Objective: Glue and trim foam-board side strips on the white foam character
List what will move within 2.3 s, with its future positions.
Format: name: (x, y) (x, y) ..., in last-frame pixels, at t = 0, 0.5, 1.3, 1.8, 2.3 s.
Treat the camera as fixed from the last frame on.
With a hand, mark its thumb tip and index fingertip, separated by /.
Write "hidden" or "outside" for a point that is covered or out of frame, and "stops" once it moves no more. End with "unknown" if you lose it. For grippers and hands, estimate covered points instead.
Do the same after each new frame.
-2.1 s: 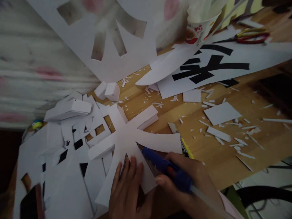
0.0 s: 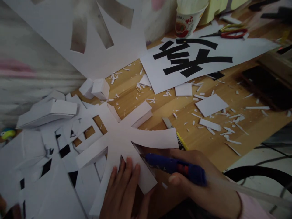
blue hot glue gun: (177, 167) (183, 172) (185, 176) (192, 179) (201, 187)
right hand: (165, 174)/(171, 177) (175, 181)/(176, 182) (182, 192)/(180, 188) (194, 195)/(190, 193) (211, 210)/(193, 198)

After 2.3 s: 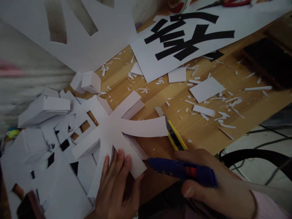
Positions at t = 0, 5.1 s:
blue hot glue gun: (183, 170) (253, 81)
left hand: (136, 171)/(129, 158) (131, 175)/(140, 172)
right hand: (183, 190)/(178, 180) (144, 161)/(138, 161)

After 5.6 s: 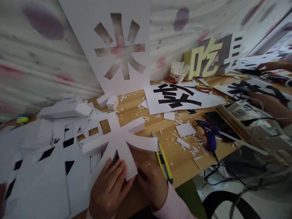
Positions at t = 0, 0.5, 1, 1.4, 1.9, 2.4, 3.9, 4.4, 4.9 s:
left hand: (129, 175)/(130, 171) (129, 174)/(130, 168) (130, 176)/(130, 168) (132, 175)/(128, 158) (136, 184)/(129, 178) (127, 170)/(131, 171) unknown
right hand: (141, 172)/(133, 167) (140, 171)/(133, 166) (139, 173)/(133, 164) (142, 169)/(134, 161) (142, 174)/(134, 163) (141, 172)/(134, 161) (143, 174)/(136, 159) (130, 172)/(138, 154) (126, 172)/(136, 154)

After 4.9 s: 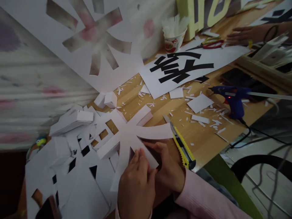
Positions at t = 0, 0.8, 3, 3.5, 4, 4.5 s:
right hand: (147, 166)/(151, 147) (151, 165)/(150, 152) (145, 170)/(142, 156) (149, 173)/(145, 159) (150, 174)/(144, 159) (151, 172)/(145, 157)

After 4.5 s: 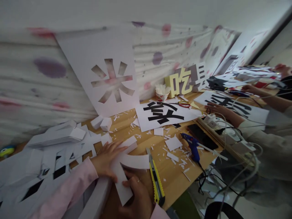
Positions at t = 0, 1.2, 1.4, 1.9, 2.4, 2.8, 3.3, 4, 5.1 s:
left hand: (117, 185)/(127, 149) (116, 190)/(126, 155) (116, 190)/(127, 156) (115, 195)/(126, 157) (117, 192)/(126, 157) (119, 191)/(127, 157) (117, 192)/(126, 156) (117, 191)/(127, 157) (117, 180)/(123, 151)
right hand: (122, 207)/(121, 187) (123, 194)/(121, 182) (124, 193)/(122, 182) (126, 192)/(124, 179) (125, 207)/(123, 191) (126, 207)/(123, 190) (126, 208)/(123, 190) (128, 193)/(124, 188) (124, 202)/(123, 191)

